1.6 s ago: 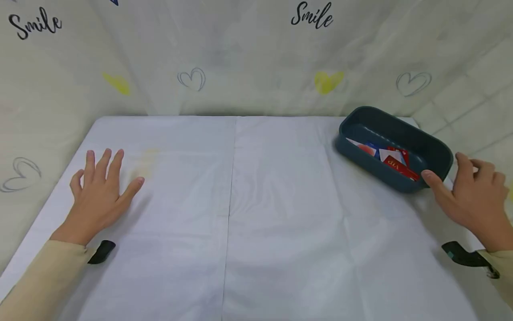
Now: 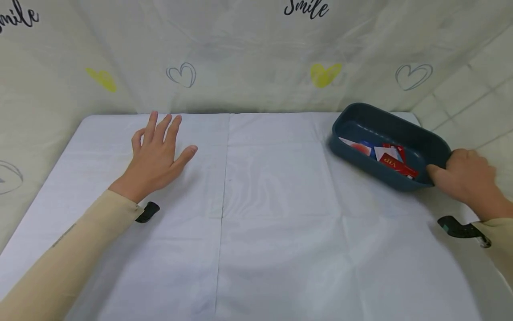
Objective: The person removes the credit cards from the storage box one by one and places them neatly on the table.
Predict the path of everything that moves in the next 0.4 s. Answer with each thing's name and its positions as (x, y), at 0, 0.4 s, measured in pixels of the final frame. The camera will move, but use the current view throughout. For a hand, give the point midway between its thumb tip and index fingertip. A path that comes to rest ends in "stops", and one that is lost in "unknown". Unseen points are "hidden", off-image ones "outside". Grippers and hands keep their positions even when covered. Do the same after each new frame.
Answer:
left hand: (191, 132) (216, 124)

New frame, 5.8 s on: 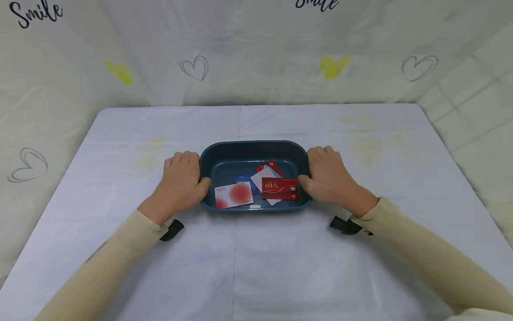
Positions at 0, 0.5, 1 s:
dark teal storage box: (255, 177) (241, 178) (227, 181)
left hand: (205, 176) (192, 178) (180, 180)
right hand: (313, 171) (302, 175) (289, 179)

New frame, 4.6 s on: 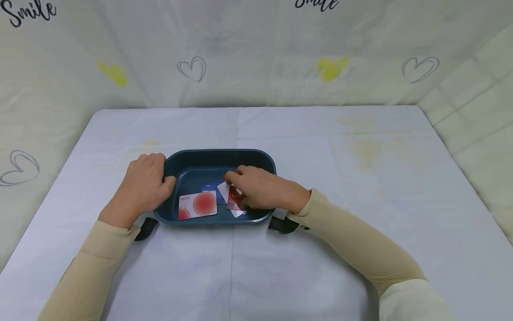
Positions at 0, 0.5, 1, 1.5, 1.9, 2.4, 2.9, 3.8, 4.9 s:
red VIP card: (242, 199) (242, 197) (243, 198) (242, 200) (243, 202) (243, 202) (241, 202) (234, 198) (231, 190)
right hand: (239, 195) (239, 198) (238, 200) (238, 196) (239, 192) (238, 192) (237, 194) (235, 184) (238, 174)

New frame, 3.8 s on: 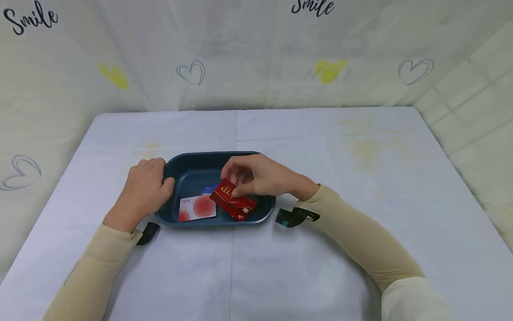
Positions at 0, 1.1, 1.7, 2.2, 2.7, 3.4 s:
red VIP card: (233, 200) (230, 192) (242, 180) (266, 165) (286, 158) (301, 154)
right hand: (235, 186) (237, 176) (253, 161) (279, 148) (301, 142) (317, 139)

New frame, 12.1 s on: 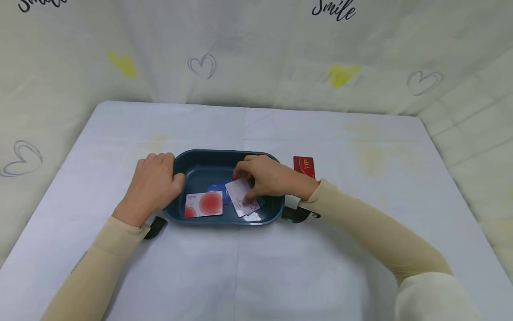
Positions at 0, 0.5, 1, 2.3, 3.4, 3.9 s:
right hand: (245, 191) (246, 193) (245, 195) (246, 184) (246, 178) (246, 176)

